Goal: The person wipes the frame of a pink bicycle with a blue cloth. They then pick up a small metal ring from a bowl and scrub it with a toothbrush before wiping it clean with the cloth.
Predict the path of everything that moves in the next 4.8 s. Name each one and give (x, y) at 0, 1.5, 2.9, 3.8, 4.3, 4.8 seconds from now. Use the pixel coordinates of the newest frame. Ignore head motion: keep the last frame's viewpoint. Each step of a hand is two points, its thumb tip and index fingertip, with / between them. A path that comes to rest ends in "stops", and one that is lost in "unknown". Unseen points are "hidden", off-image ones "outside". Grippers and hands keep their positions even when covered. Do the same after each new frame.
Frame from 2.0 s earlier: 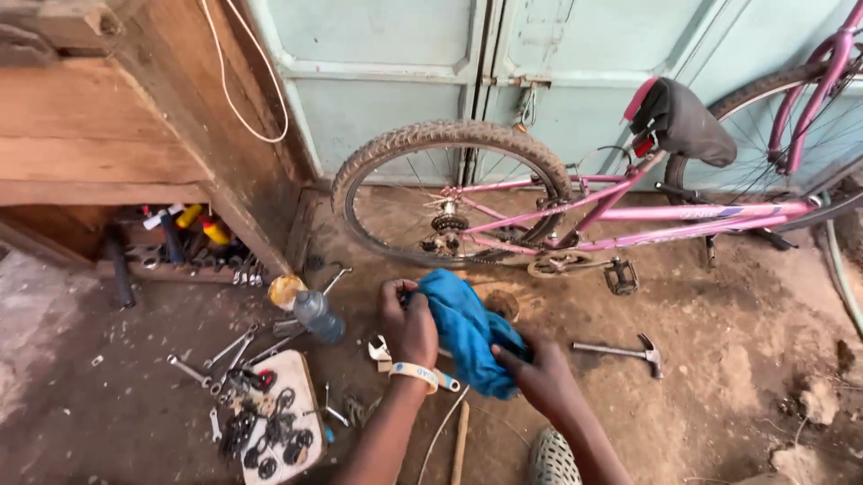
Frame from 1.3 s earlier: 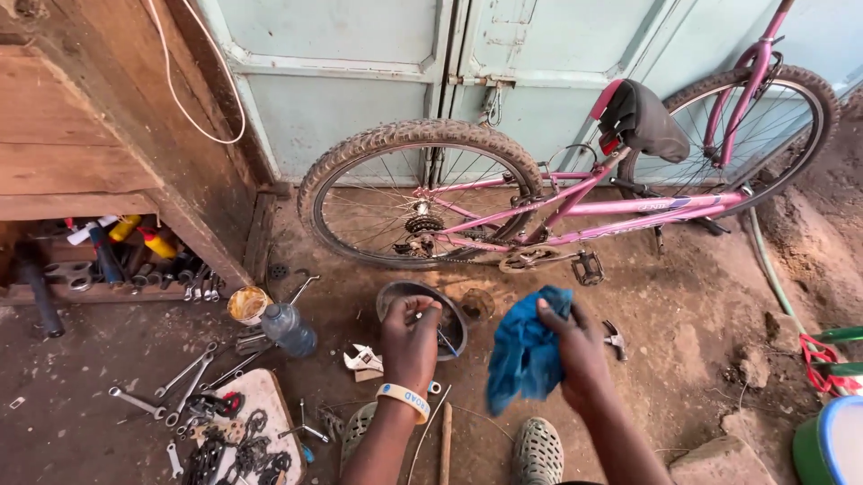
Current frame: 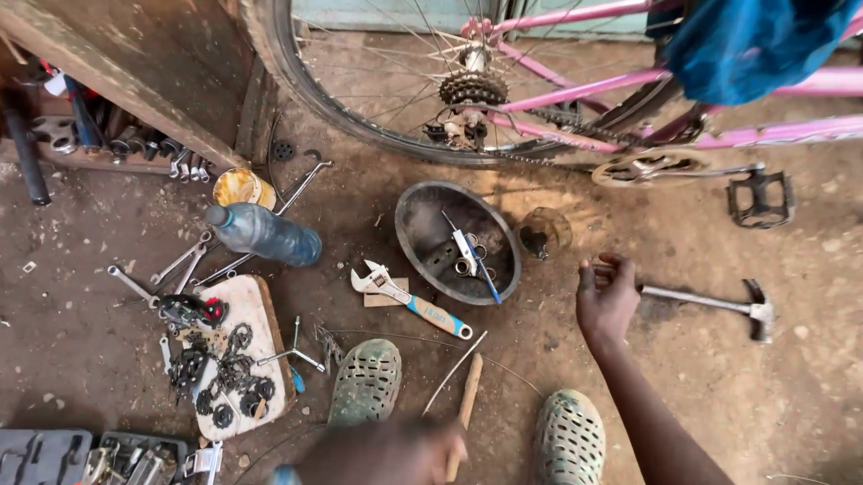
blue and white toothbrush: (487, 278) hidden (580, 260) (589, 256) (590, 255) (582, 262)
thin metal ring: (464, 267) (464, 267) hidden (488, 249) (488, 250) (481, 258)
left hand: (463, 484)/(435, 456) (536, 254)/(543, 234) (475, 283)/(477, 286) (480, 247)/(483, 249) (485, 259)/(480, 254) (475, 256)/(478, 249)
right hand: (588, 264)/(604, 259) (560, 266)/(561, 264) (596, 261)/(588, 262) (610, 258)/(600, 263) (608, 262)/(601, 261) (599, 286)/(596, 279)

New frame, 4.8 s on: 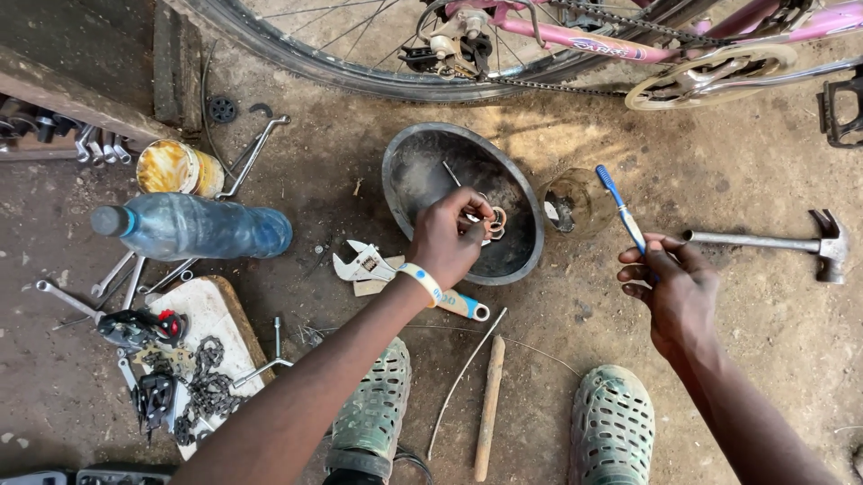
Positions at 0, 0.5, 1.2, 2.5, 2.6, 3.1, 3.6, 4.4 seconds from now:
blue and white toothbrush: (627, 220) (618, 231) (653, 231) (628, 299) (616, 299) (629, 300) (637, 275) (620, 293)
wide silver bearing ring: hidden hidden (504, 222) (571, 278) (581, 280) (563, 274) (601, 294) (571, 267)
left hand: (485, 228)/(490, 219) (463, 248)/(469, 225) (495, 227)/(490, 215) (568, 281)/(574, 261) (571, 280)/(579, 263) (558, 277)/(567, 260) (566, 286)/(589, 290) (577, 277)/(574, 267)
right hand: (652, 248)/(645, 240) (633, 258)/(625, 245) (667, 238)/(648, 249) (641, 319)/(643, 322) (626, 307)/(630, 314) (642, 314)/(644, 321) (619, 310)/(607, 313) (631, 301)/(618, 298)

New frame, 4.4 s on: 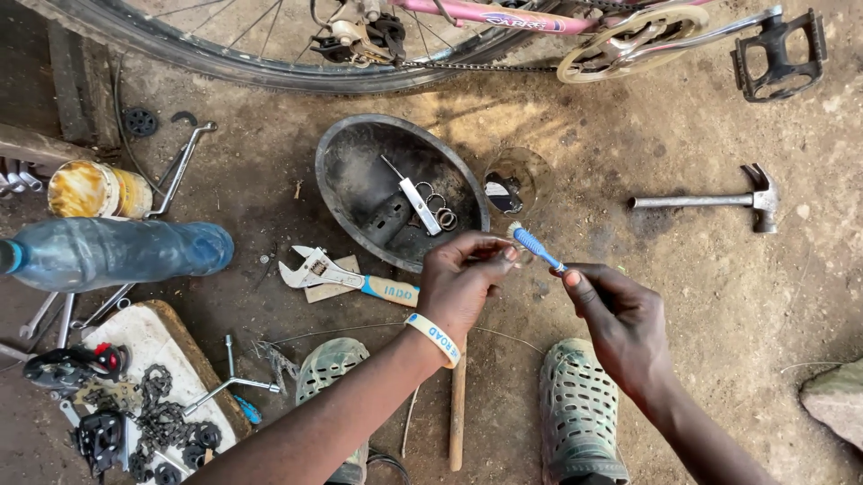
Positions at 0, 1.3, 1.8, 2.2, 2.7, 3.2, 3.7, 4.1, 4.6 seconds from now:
blue and white toothbrush: (558, 268) (561, 276) (554, 270) (552, 260) (561, 227) (559, 216) (558, 205) (527, 241) (539, 267)
wide silver bearing ring: (510, 248) (516, 263) (513, 259) (508, 248) (485, 220) (468, 211) (465, 215) (487, 223) (470, 207)
left hand: (516, 257)/(513, 248) (516, 259)/(515, 245) (508, 252)/(505, 243) (502, 252)/(504, 232) (486, 231)/(475, 214) (466, 211)/(459, 211) (458, 218)/(453, 214) (484, 228)/(481, 208) (464, 218)/(464, 195)
right hand: (569, 275)/(557, 274) (572, 283)/(564, 291) (566, 283)/(555, 287) (563, 270)/(547, 279) (569, 241)/(573, 238) (548, 199)/(539, 198) (573, 205)/(568, 205) (543, 252)/(536, 242) (553, 277)/(549, 274)

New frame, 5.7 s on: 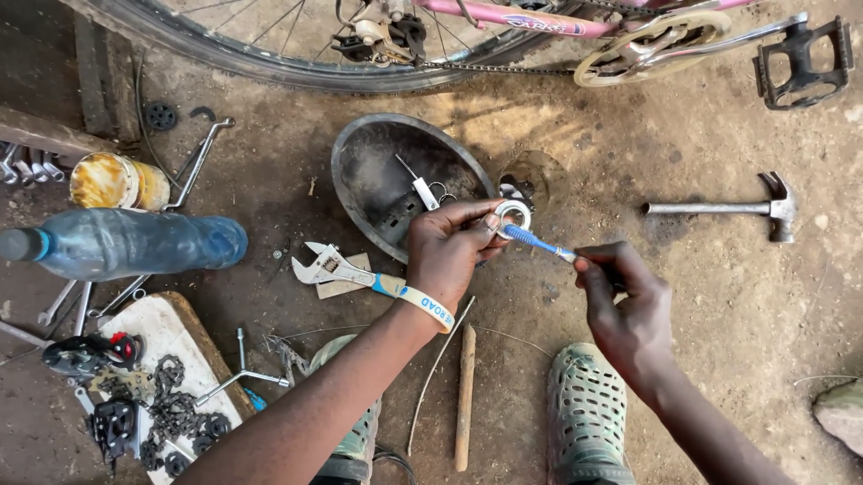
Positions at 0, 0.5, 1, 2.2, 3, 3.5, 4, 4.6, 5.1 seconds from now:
blue and white toothbrush: (562, 253) (565, 251) (555, 250) (559, 234) (568, 278) (559, 247) (571, 254) (556, 281) (536, 290)
wide silver bearing ring: (512, 218) (516, 229) (507, 236) (541, 260) (494, 205) (519, 246) (511, 224) (493, 224) (478, 207)
left hand: (496, 219)/(503, 203) (500, 227)/(518, 209) (492, 234)/(505, 221) (539, 270)/(541, 237) (492, 218)/(486, 196) (533, 253)/(527, 243) (531, 235)/(524, 225) (498, 228)/(486, 210) (485, 219)/(467, 194)
right hand: (580, 257)/(573, 257) (582, 254)/(574, 254) (575, 255)/(566, 255) (564, 246)/(554, 231) (583, 279)/(573, 293) (579, 250)/(563, 262) (590, 254)/(570, 266) (570, 287)/(567, 289) (549, 298)/(546, 297)

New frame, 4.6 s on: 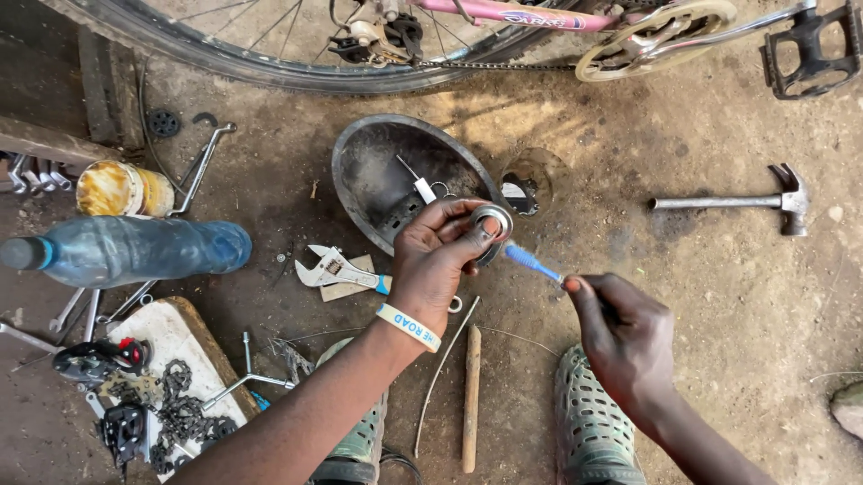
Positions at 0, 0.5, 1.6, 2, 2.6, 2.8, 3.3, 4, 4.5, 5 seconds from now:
blue and white toothbrush: (557, 279) (537, 288) (556, 258) (559, 253) (568, 253) (563, 251) (538, 194) (569, 201) (564, 248) (576, 281)
thin metal ring: (459, 217) (459, 217) (459, 217) (459, 217) (464, 212) (466, 210) (472, 205) (475, 195) (524, 224) (506, 220)
wide silver bearing ring: (491, 222) (475, 206) hidden hidden hidden hidden hidden hidden hidden hidden
left hand: (496, 226)/(484, 209) (483, 218)/(464, 193) (423, 238)/(430, 209) (449, 225)/(448, 207) (448, 239)/(454, 207) (451, 254)/(461, 228) (465, 207)/(469, 195) (474, 196)/(472, 193) (523, 227)/(522, 211) (503, 226)/(503, 207)
right hand: (571, 286)/(568, 287) (549, 296)/(546, 295) (568, 272)/(552, 288) (571, 266)/(554, 281) (578, 264)/(561, 278) (573, 264)/(557, 278) (555, 207)/(560, 205) (583, 208)/(585, 206) (578, 269)/(578, 265) (591, 305)/(590, 304)

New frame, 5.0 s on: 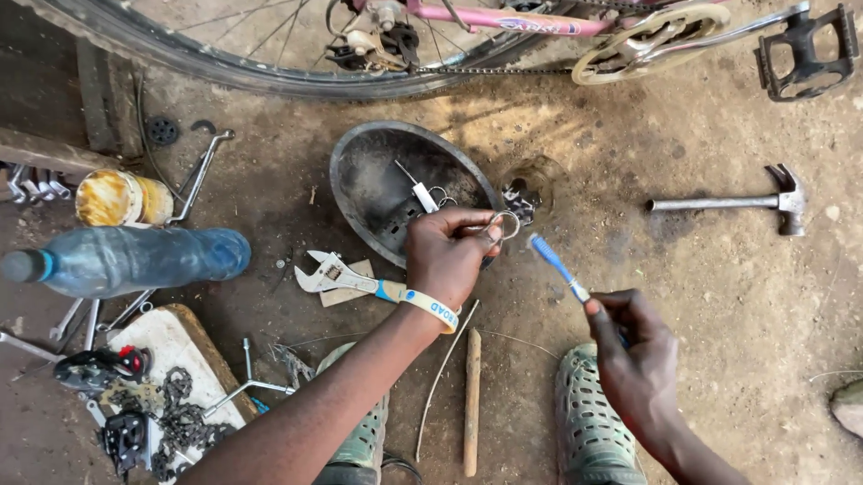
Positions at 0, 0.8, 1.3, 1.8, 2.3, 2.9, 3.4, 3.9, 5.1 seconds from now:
blue and white toothbrush: (574, 286) (573, 276) (564, 292) (567, 291) (588, 241) (595, 241) (566, 267) (584, 285) (678, 270)
thin metal ring: (504, 225) (522, 240) (529, 252) (516, 247) (542, 253) (540, 251) (517, 237) (506, 234) (576, 329)
left hand: (501, 231)/(501, 212) (521, 249)/(522, 233) (523, 261)/(522, 245) (516, 253)/(516, 238) (535, 256)/(541, 240) (534, 253)/(535, 234) (512, 244)/(513, 217) (501, 245)/(501, 220) (561, 354)/(559, 308)
right hand: (589, 309)/(589, 308) (587, 298)/(586, 298) (579, 313)/(577, 314) (581, 311)/(578, 314) (563, 272)/(565, 259) (571, 270)/(573, 248) (574, 275)/(567, 270) (592, 301)/(586, 296) (624, 343)/(600, 325)

